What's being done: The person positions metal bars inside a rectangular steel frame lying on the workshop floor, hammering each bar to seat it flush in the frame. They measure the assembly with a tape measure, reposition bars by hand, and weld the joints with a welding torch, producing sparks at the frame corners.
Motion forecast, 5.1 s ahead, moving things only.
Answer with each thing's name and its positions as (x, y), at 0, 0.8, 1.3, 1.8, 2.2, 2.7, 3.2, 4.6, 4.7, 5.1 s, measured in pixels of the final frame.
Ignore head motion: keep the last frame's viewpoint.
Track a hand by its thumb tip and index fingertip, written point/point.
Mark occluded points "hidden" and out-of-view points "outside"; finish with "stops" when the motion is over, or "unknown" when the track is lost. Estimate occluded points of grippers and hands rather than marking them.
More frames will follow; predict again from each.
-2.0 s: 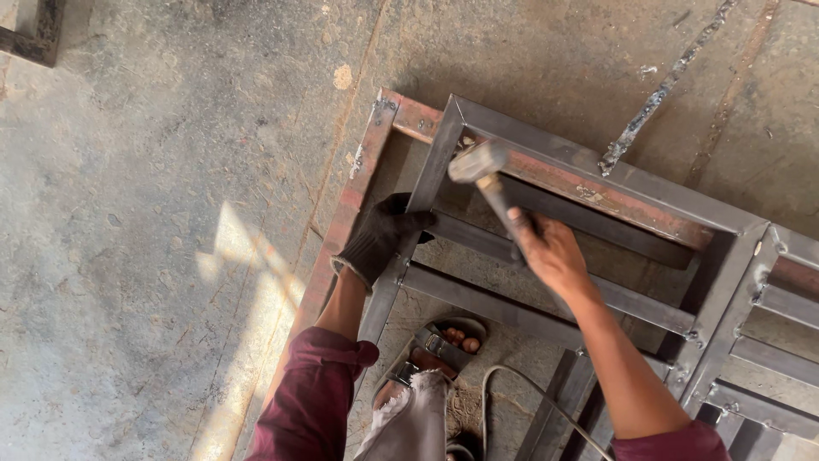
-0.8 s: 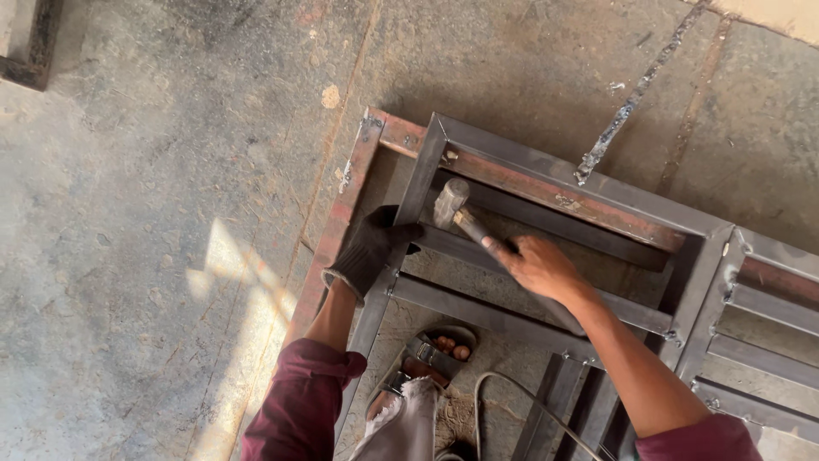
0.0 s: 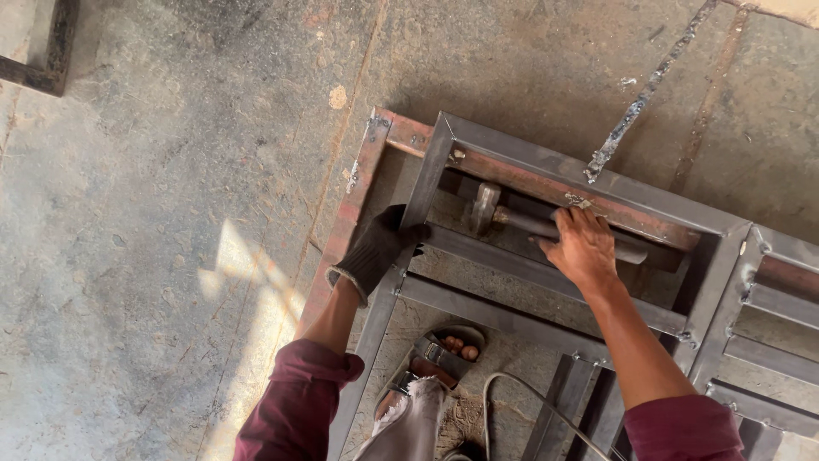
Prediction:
green and silver tape measure: hidden outside (616, 458) (575, 385) (427, 392) (382, 369) (358, 401) (391, 424) (394, 424) (338, 382)
left hand: (429, 229)/(422, 218) (388, 233)/(376, 230) (376, 227)/(363, 216) (403, 228)/(385, 218) (406, 233)/(395, 224) (394, 301)/(381, 256) (381, 355)/(392, 364) (392, 376)/(387, 373) (394, 375)/(388, 369) (353, 334)/(327, 325)
right hand: (537, 243)/(558, 220) (626, 447)/(660, 435) (592, 441)/(627, 443) (584, 401)/(578, 361) (444, 369)/(420, 356) (396, 346)/(407, 327) (448, 273)/(475, 274) (524, 253)/(543, 222) (526, 251)/(546, 223) (535, 242)/(555, 220)

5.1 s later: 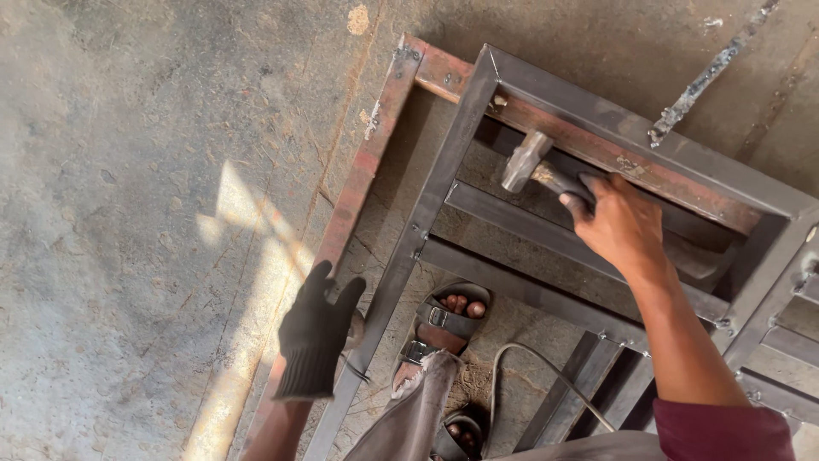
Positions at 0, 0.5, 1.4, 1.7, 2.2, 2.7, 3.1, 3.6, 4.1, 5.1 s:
small sledge hammer: (582, 196) (597, 149) (547, 191) (577, 151) (540, 188) (549, 170) (530, 202) (530, 201) (519, 208) (542, 195)
left hand: (367, 283)/(339, 272) (469, 201)/(453, 166) (466, 210)/(444, 162) (461, 211)/(441, 169) (464, 213)/(439, 172) (460, 208)/(439, 170) (458, 205)/(435, 174) (461, 207)/(440, 173) (460, 205)/(440, 172) (463, 205)/(449, 173)
right hand: (565, 201)/(589, 179) (581, 161)/(603, 139) (537, 201)/(547, 163) (560, 168)/(585, 122) (543, 197)/(551, 171) (537, 191)/(561, 158) (517, 217)/(532, 179) (527, 213)/(530, 167) (525, 218)/(530, 169) (535, 211)/(545, 166)

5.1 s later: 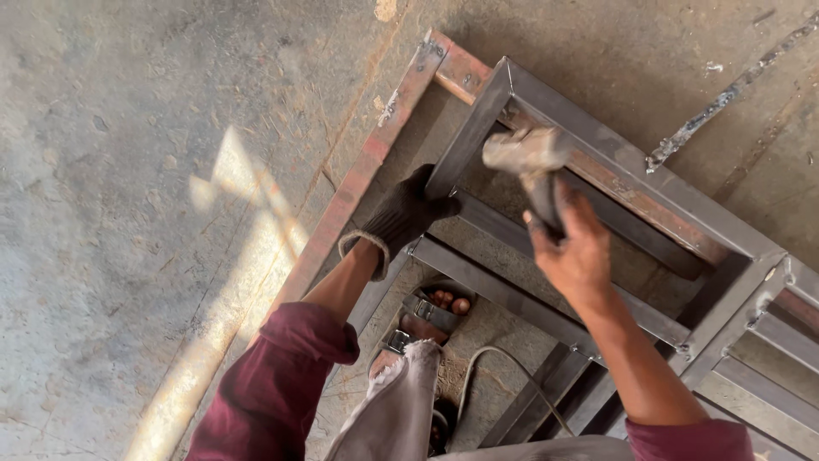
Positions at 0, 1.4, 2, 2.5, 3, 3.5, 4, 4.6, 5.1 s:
small sledge hammer: (546, 205) (592, 188) (582, 186) stops
green and silver tape measure: hidden (343, 292) (332, 266) (340, 256) (409, 296) (400, 324) (364, 369) (371, 364) (379, 363)
left hand: (458, 206)/(447, 173) (335, 292)/(361, 253) (332, 275)/(343, 245) (352, 294)/(335, 229) (405, 311)/(387, 249) (412, 335)/(407, 294) (382, 328)/(372, 336) (379, 327)/(367, 330) (383, 329)/(369, 328)
right hand: (527, 221)/(543, 179) (563, 189)/(604, 152) (529, 216)/(557, 187) (479, 272)/(474, 258) (425, 316)/(430, 300) (436, 299)/(450, 285) (472, 252)/(485, 233) (504, 248)/(516, 230) (503, 251)/(512, 239)

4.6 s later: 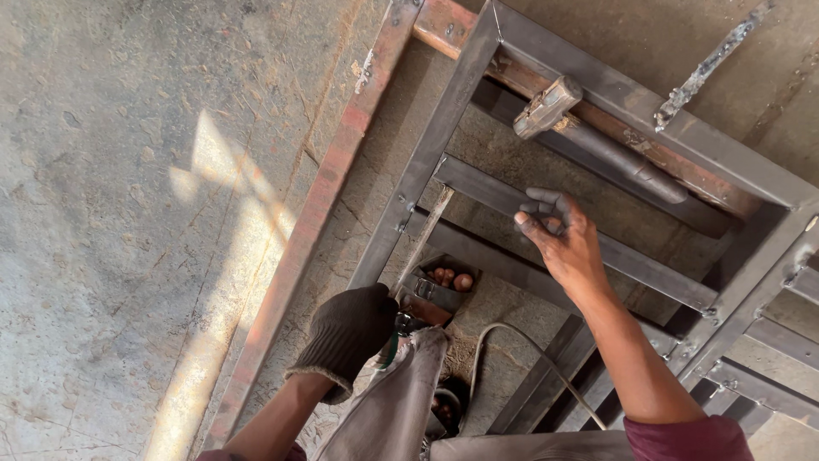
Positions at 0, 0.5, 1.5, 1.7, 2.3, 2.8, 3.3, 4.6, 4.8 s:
small sledge hammer: (596, 145) (596, 145) (604, 147) (614, 144) (551, 281) (546, 272) (546, 272) (550, 265) (551, 264)
green and silver tape measure: (388, 346) (396, 344) (400, 347) (401, 350) (378, 316) stops
left hand: (393, 308)/(381, 312) (396, 310)/(383, 310) (401, 312)/(388, 313) (398, 317)/(388, 318) (455, 183)/(433, 146) (455, 183)/(449, 167) (456, 183)/(449, 169) (461, 180)/(454, 166) (462, 179)/(455, 165)
right hand: (517, 219)/(529, 199) (516, 222)/(525, 209) (565, 147)/(601, 123) (572, 146)/(607, 125) (511, 280)/(522, 256) (502, 275)/(515, 250) (503, 273)/(516, 248) (503, 271)/(518, 244) (507, 267)/(521, 243)

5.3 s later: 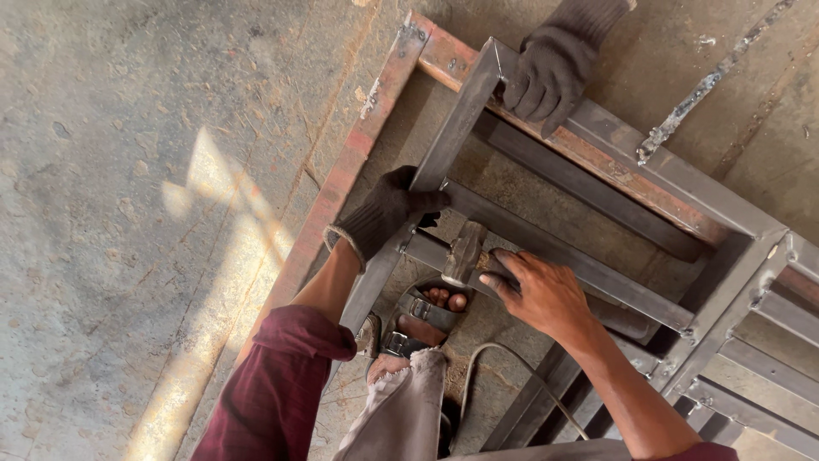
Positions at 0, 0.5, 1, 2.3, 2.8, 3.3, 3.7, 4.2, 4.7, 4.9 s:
small sledge hammer: (534, 283) (533, 285) (531, 285) (511, 295) stops
welding electrode holder with rod: hidden hidden hidden outside outside outside (592, 435) (498, 347) (484, 339) (484, 345)
left hand: (446, 197)/(439, 186) (444, 195)/(438, 184) (443, 194)/(436, 183) (318, 146)/(317, 136) (308, 134)/(308, 127) (350, 158)/(343, 139) (528, 245)/(549, 195) (528, 229)/(535, 217) (531, 242)/(539, 228) (531, 241)/(533, 229)
right hand: (486, 281)/(501, 260) (484, 283)/(497, 259) (483, 280)/(495, 256) outside outside (628, 452)/outside unknown

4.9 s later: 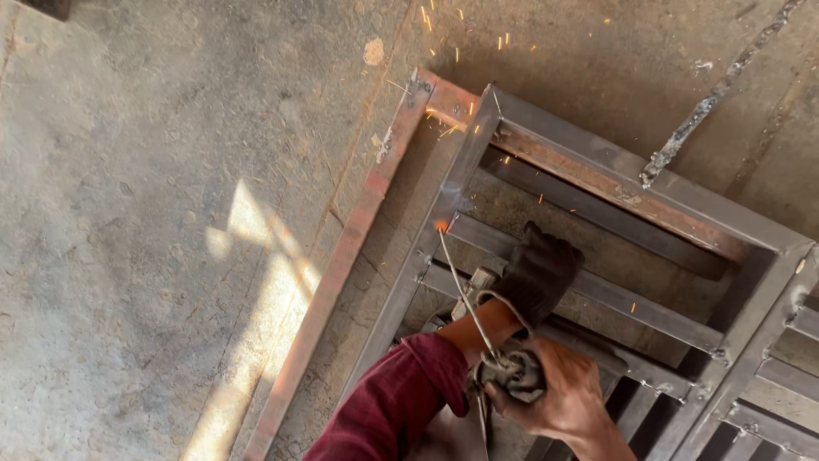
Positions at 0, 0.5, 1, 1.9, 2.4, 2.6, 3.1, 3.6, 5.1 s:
welding electrode holder with rod: (517, 375) (511, 376) (520, 367) (477, 369) (443, 360) (438, 355) (471, 422) (582, 460) outside
left hand: (558, 267)/(560, 255) (554, 259)/(558, 251) (558, 267)/(567, 263) (539, 259)/(542, 250) (512, 254)/(522, 242) (513, 238)/(518, 229) (476, 297)/(481, 289) (448, 298)/(451, 286) (402, 285)/(404, 261)
right hand: (493, 384)/(517, 348) (490, 383)/(515, 352) (496, 374)/(520, 357) (450, 377)/(483, 352) (420, 368)/(452, 341) (418, 358)/(452, 336) (433, 421)/(475, 395) (564, 452)/(587, 442) outside

